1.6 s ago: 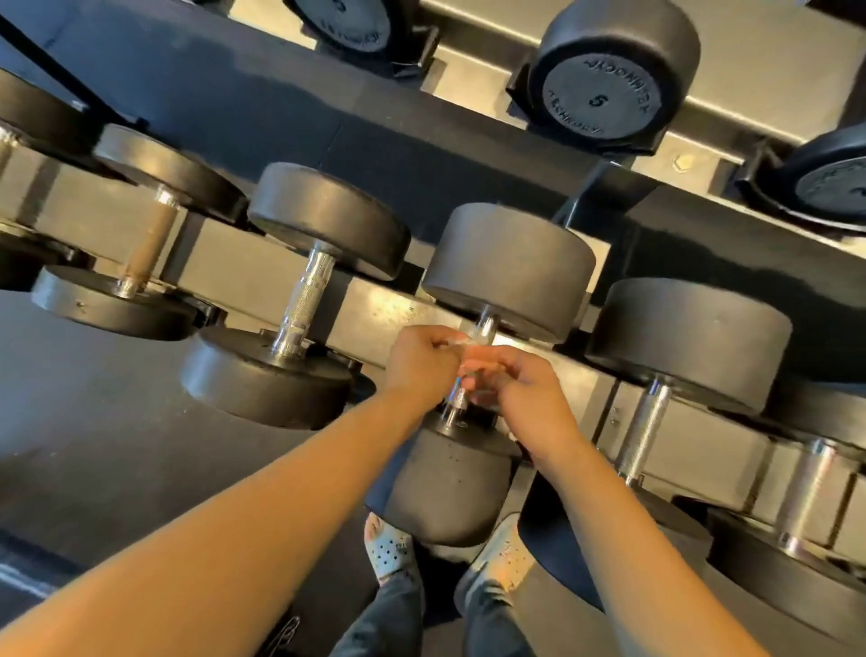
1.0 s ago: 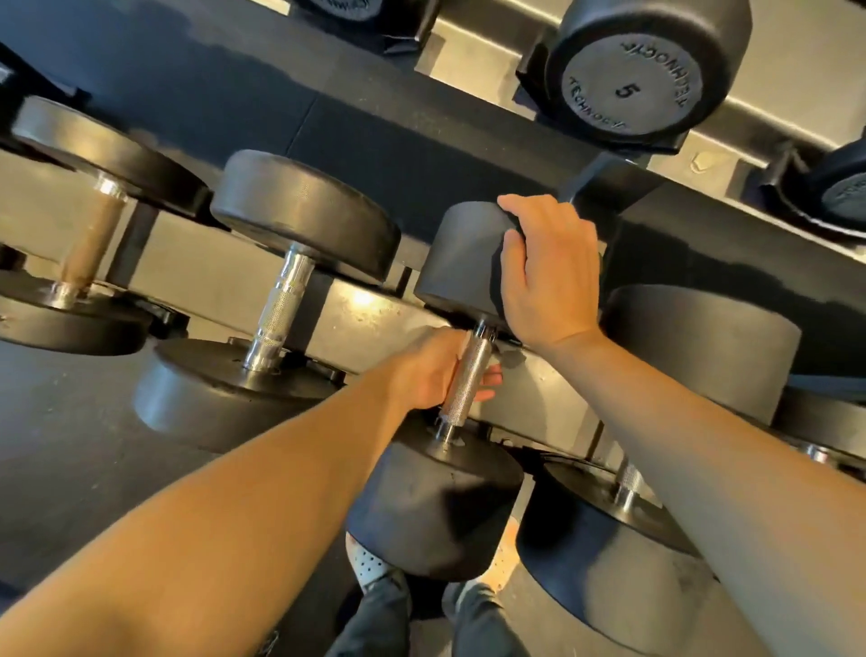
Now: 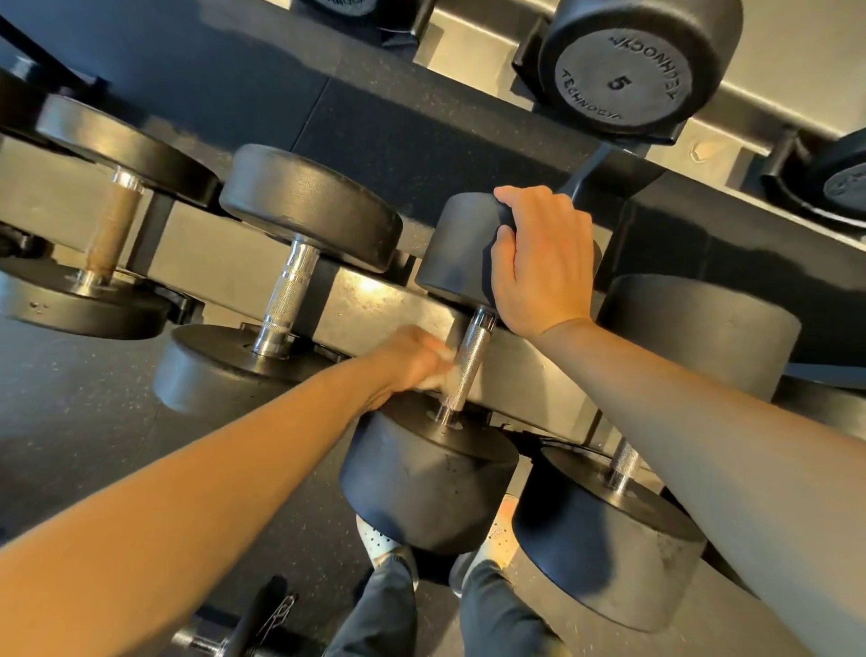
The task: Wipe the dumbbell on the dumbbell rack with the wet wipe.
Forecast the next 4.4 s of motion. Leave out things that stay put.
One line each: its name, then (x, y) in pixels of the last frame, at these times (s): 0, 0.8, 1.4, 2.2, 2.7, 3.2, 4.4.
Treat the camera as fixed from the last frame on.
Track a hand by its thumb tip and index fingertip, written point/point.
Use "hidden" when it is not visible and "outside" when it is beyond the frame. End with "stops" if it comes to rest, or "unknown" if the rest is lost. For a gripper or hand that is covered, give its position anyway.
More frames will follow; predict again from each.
crumpled white wet wipe: (444, 373) (432, 404) (452, 404) (464, 405) (347, 354) (292, 302) (295, 334)
left hand: (453, 366)/(456, 360) (437, 409)/(429, 385) (441, 394)/(434, 385) (465, 415)/(466, 397) (353, 361)/(364, 340) (148, 345)/(157, 331) (152, 343)/(167, 340)
right hand: (504, 225)/(502, 198) (503, 225)/(502, 195) (503, 225)/(502, 194) (500, 227)/(501, 192) (351, 350)/(343, 325) (298, 291)/(293, 293) (252, 341)/(269, 345)

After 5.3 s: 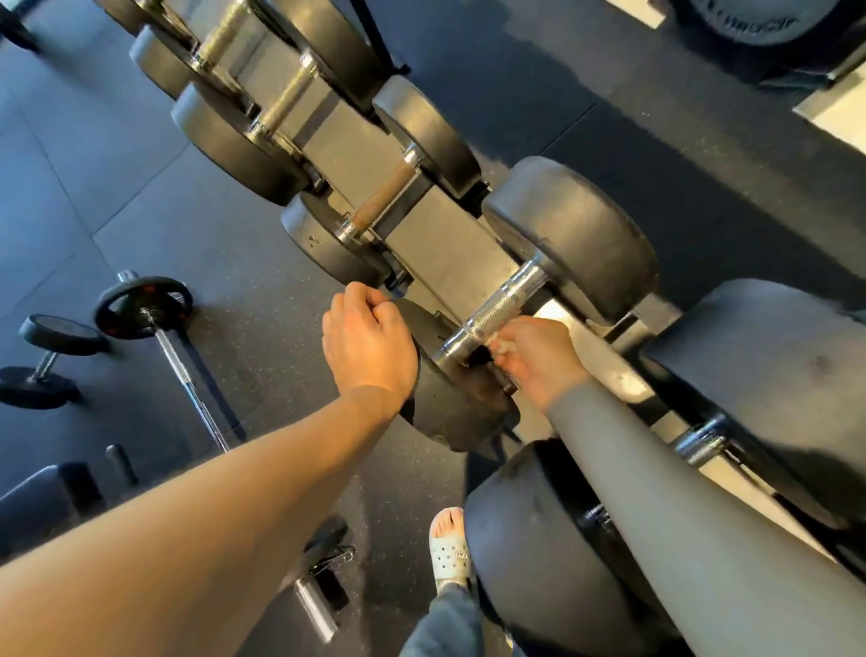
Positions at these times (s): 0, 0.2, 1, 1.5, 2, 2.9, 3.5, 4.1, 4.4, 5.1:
crumpled white wet wipe: (502, 347) (494, 344) (487, 318) (533, 303) (535, 294) (491, 342) (469, 296) (509, 292) (513, 269) (474, 338)
left hand: (372, 304)/(388, 305) (373, 303)/(389, 302) (373, 305)/(387, 305) (376, 305)/(389, 305) (377, 304)/(389, 305) (384, 307)/(392, 305) (472, 283)/(483, 288) (502, 286)/(509, 303) (500, 276)/(508, 278) (473, 344)/(463, 331)
right hand: (494, 337)/(491, 328) (485, 341)/(480, 341) (507, 295)/(497, 326) (546, 305)/(541, 300) (537, 312)/(533, 295) (490, 349)/(471, 354) (478, 289)/(458, 276) (556, 159)/(557, 180) (557, 160)/(559, 184) (556, 166)/(559, 182)

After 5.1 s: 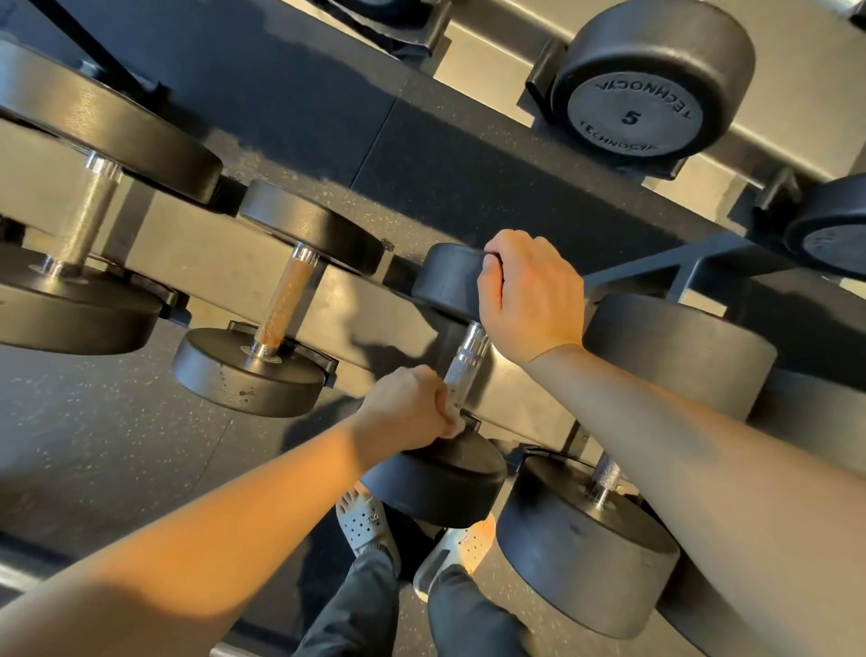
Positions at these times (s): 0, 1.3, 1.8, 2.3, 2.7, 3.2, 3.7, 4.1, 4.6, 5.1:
crumpled white wet wipe: (451, 410) (456, 344) (458, 368) (459, 391) (461, 410) (488, 371) (460, 397) (464, 423) (412, 395) (341, 373)
left hand: (452, 416)/(438, 408) (443, 349)/(455, 349) (464, 339)/(462, 338) (480, 355)/(466, 361) (464, 392)/(439, 377) (470, 378)/(484, 388) (394, 408)/(404, 423) (395, 406)/(405, 422) (414, 412)/(409, 378) (264, 403)/(273, 390)
right hand: (488, 255)/(487, 261) (488, 254)/(487, 261) (488, 252)/(487, 260) (486, 256)/(487, 261) (492, 258)/(489, 258) (499, 384)/(490, 393) (474, 380)/(451, 391) (471, 433)/(483, 458) (414, 392)/(402, 394) (325, 358)/(324, 360)

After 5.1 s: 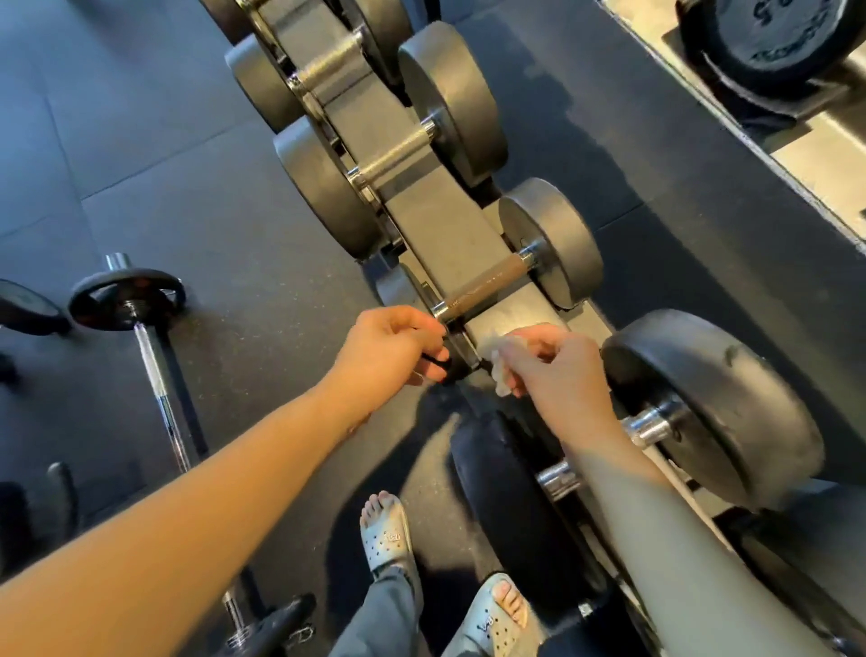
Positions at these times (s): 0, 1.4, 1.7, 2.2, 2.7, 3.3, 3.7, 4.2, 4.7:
crumpled white wet wipe: (505, 363) (435, 303) (457, 327) (435, 303) (434, 303) (464, 319) (455, 316) (497, 296) (489, 291)
left hand: (430, 343)/(443, 339) (378, 269)/(400, 268) (385, 267)/(408, 274) (380, 267)/(400, 270) (379, 265)/(396, 266) (382, 266)/(401, 268) (384, 265)/(399, 266) (381, 265)/(392, 263) (381, 267)/(388, 264)
right hand: (501, 341)/(499, 343) (467, 329)/(435, 301) (422, 304)/(441, 308) (451, 317)/(435, 307) (452, 316)/(437, 303) (467, 319)/(457, 321) (451, 320)/(453, 322) (497, 291)/(502, 291) (473, 285)/(475, 300)

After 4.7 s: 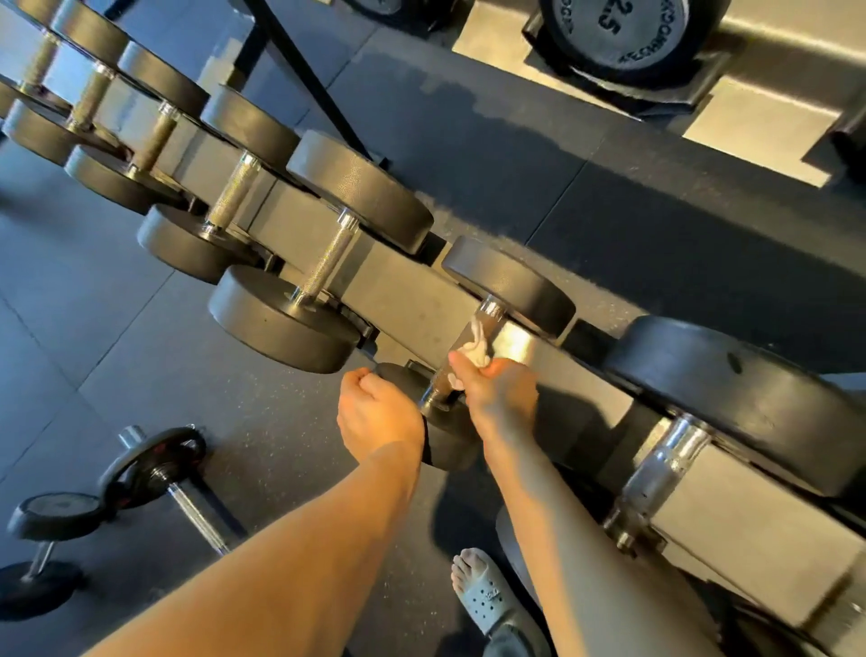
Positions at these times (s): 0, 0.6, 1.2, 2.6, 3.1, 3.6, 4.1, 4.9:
crumpled white wet wipe: (471, 355) (457, 359) (462, 385) (485, 336) (428, 338) (465, 322) (459, 323) (474, 310)
left hand: (358, 381)/(365, 370) (360, 380)/(372, 370) (359, 382)/(368, 370) (361, 379)/(368, 370) (420, 340)/(430, 314) (453, 320)/(465, 330) (454, 310)/(453, 314) (490, 311)/(500, 316)
right hand: (453, 356)/(462, 369) (456, 357)/(453, 384) (454, 381)/(454, 385) (470, 334)/(468, 354) (411, 358)/(412, 360) (453, 220)/(474, 257) (458, 230)/(473, 252) (475, 217)/(475, 254)

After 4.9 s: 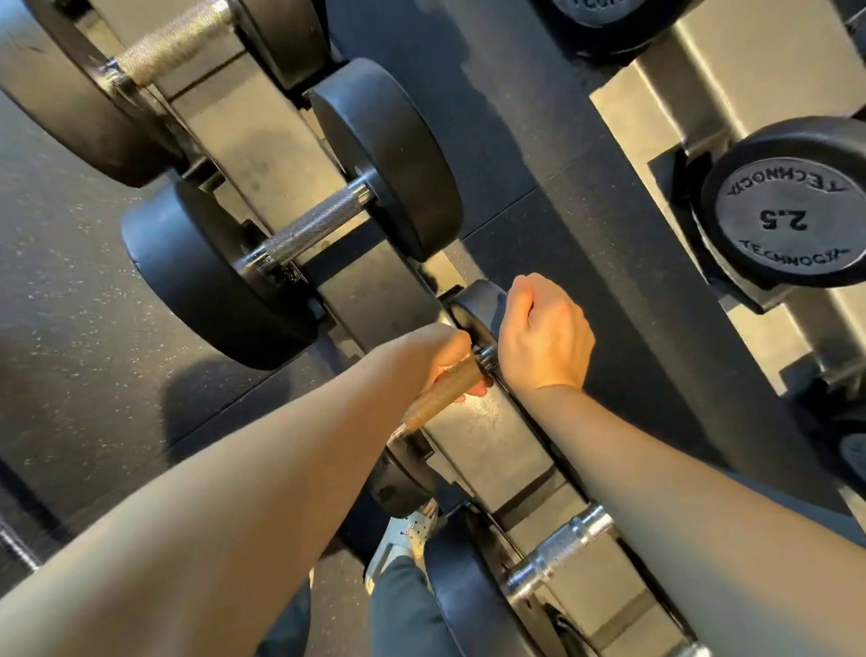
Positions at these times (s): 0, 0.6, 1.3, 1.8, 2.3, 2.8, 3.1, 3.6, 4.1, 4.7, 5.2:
crumpled white wet wipe: (458, 344) (471, 338) (485, 379) (486, 373) (487, 368) (470, 357) (481, 379) (475, 346) (475, 350) (433, 363) (422, 383)
left hand: (476, 355)/(479, 360) (465, 341)/(462, 349) (471, 366)/(475, 366) (498, 376)/(475, 362) (504, 374)/(487, 359) (471, 366)/(481, 365) (474, 342)/(483, 370) (490, 352)/(477, 353) (481, 352)/(476, 370) (433, 367)/(425, 379) (413, 387)/(402, 400)
right hand: (526, 280)/(510, 317) (515, 279)/(504, 307) (520, 283)/(508, 306) (518, 282)/(509, 309) (519, 282)/(510, 310) (521, 284)/(510, 307) (518, 280)/(510, 300) (496, 278)/(498, 277) (499, 283)/(498, 282) (484, 328)/(461, 304) (487, 328)/(467, 306)

